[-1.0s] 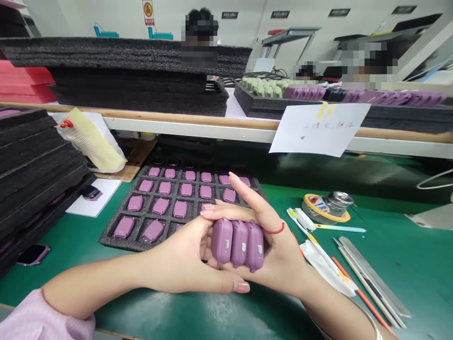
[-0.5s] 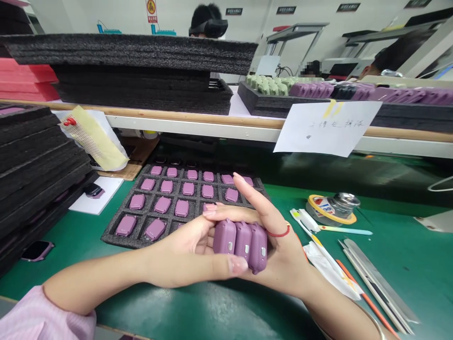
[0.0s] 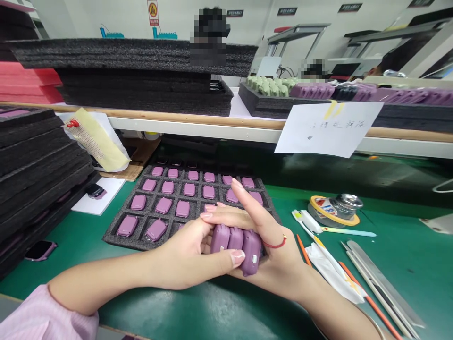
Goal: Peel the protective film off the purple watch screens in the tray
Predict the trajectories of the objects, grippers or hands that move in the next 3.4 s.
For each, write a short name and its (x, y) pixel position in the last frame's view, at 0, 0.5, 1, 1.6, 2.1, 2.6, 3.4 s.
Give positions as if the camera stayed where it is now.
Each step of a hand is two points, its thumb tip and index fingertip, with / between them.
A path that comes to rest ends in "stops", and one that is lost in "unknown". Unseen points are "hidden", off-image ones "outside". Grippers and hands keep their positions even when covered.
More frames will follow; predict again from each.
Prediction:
stack of three purple watches: (236, 247) (230, 251) (230, 256) (229, 253) (237, 240) (226, 246) (226, 247)
left hand: (250, 255)/(257, 229) (262, 285)/(266, 245) (254, 286)/(257, 243) (254, 271)/(260, 238) (263, 288)/(240, 204) (251, 275)/(254, 235) (247, 263)/(249, 230)
right hand: (212, 254)/(236, 183) (218, 244)/(235, 197) (319, 249)/(300, 158) (206, 272)/(218, 185) (215, 253)/(251, 173) (278, 261)/(266, 193) unknown

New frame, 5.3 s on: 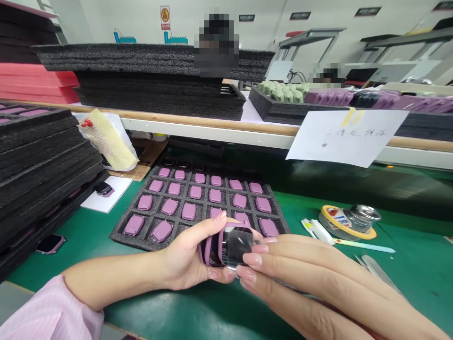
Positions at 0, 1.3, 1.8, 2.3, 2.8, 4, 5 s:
stack of three purple watches: (225, 247) (206, 221) (222, 239) (225, 243) (227, 246) (234, 223) (231, 235)
clear protective film: hidden hidden (228, 238) (285, 212) (255, 220) hidden hidden
left hand: (231, 214)/(256, 244) (217, 193)/(218, 206) (231, 206)/(237, 240) (237, 209)/(254, 236) (238, 211)/(251, 240) (237, 210)/(225, 216) (234, 205)/(251, 230)
right hand: (298, 302)/(238, 280) (234, 229)/(235, 217) (223, 256)/(234, 246) (318, 204)/(312, 220) (269, 249)/(264, 243) (243, 223)/(245, 200) (235, 241)/(238, 246)

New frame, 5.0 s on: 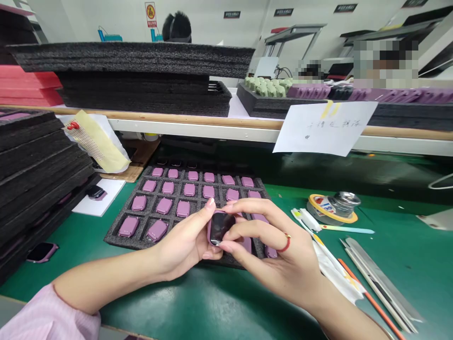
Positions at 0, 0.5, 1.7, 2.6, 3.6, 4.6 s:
stack of three purple watches: (222, 229) (226, 237) (225, 240) (226, 249) (227, 221) (229, 164)
clear protective film: (222, 228) (226, 237) (237, 239) hidden hidden hidden
left hand: (223, 199)/(241, 222) (223, 200)/(250, 235) (225, 202)/(251, 235) (231, 212)/(231, 236) (220, 213)/(208, 226) (234, 257)/(222, 255)
right hand: (225, 234)/(229, 238) (225, 252)/(235, 239) (266, 259)/(250, 248) (223, 251)/(219, 222) (226, 231)/(215, 214) (223, 162)/(225, 159)

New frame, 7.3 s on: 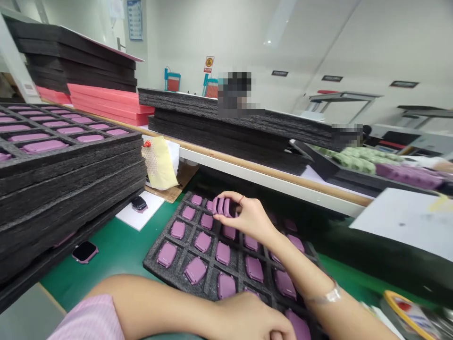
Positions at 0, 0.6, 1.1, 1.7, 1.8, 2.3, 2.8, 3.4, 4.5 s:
stack of three purple watches: (223, 207) (331, 314) (339, 327) (339, 329) (339, 330) outside outside (342, 335) outside
right hand: (215, 213)/(218, 199) (316, 319)/(351, 279) (324, 335)/(397, 270) (319, 331)/(392, 272) (317, 333)/(390, 274) outside/(397, 280) outside/(350, 254) (319, 336)/(394, 268) (329, 339)/(411, 293)

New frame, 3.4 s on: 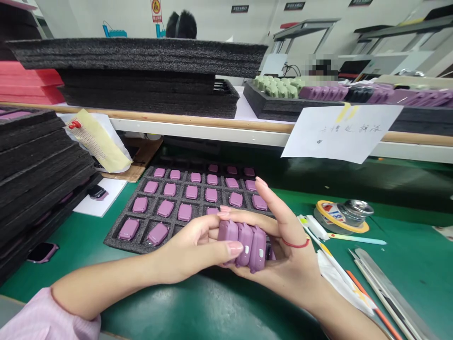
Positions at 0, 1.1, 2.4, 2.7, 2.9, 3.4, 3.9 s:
stack of three purple watches: (242, 246) (239, 251) (241, 254) (241, 252) (240, 254) (248, 264) (232, 260)
left hand: (256, 254)/(252, 238) (256, 264)/(258, 242) (233, 243)/(255, 222) (232, 240)/(260, 216) (234, 241)/(251, 212) (239, 258)/(265, 209) (266, 308)/(259, 239)
right hand: (220, 253)/(259, 181) (226, 253)/(255, 196) (245, 245)/(264, 218) (243, 245)/(264, 217) (242, 247)/(265, 219) (235, 256)/(285, 218) (222, 290)/(219, 224)

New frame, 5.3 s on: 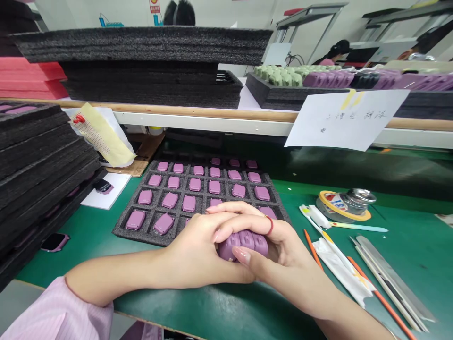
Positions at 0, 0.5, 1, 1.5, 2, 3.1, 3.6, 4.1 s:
stack of three purple watches: (243, 246) (244, 247) (240, 251) (243, 250) (246, 249) (242, 250) (248, 235) (239, 237)
left hand: (259, 268)/(277, 238) (257, 268)/(272, 236) (268, 279)/(275, 239) (277, 288)/(278, 246) (277, 289)/(273, 245) (274, 268)/(275, 249) (275, 283)/(233, 183) (271, 277)/(265, 232)
right hand: (229, 247)/(218, 244) (234, 251)/(218, 245) (228, 232)/(214, 244) (245, 234)/(215, 237) (272, 202)/(220, 231) (230, 268)/(224, 188) (228, 246)/(267, 171) (233, 272)/(241, 196)

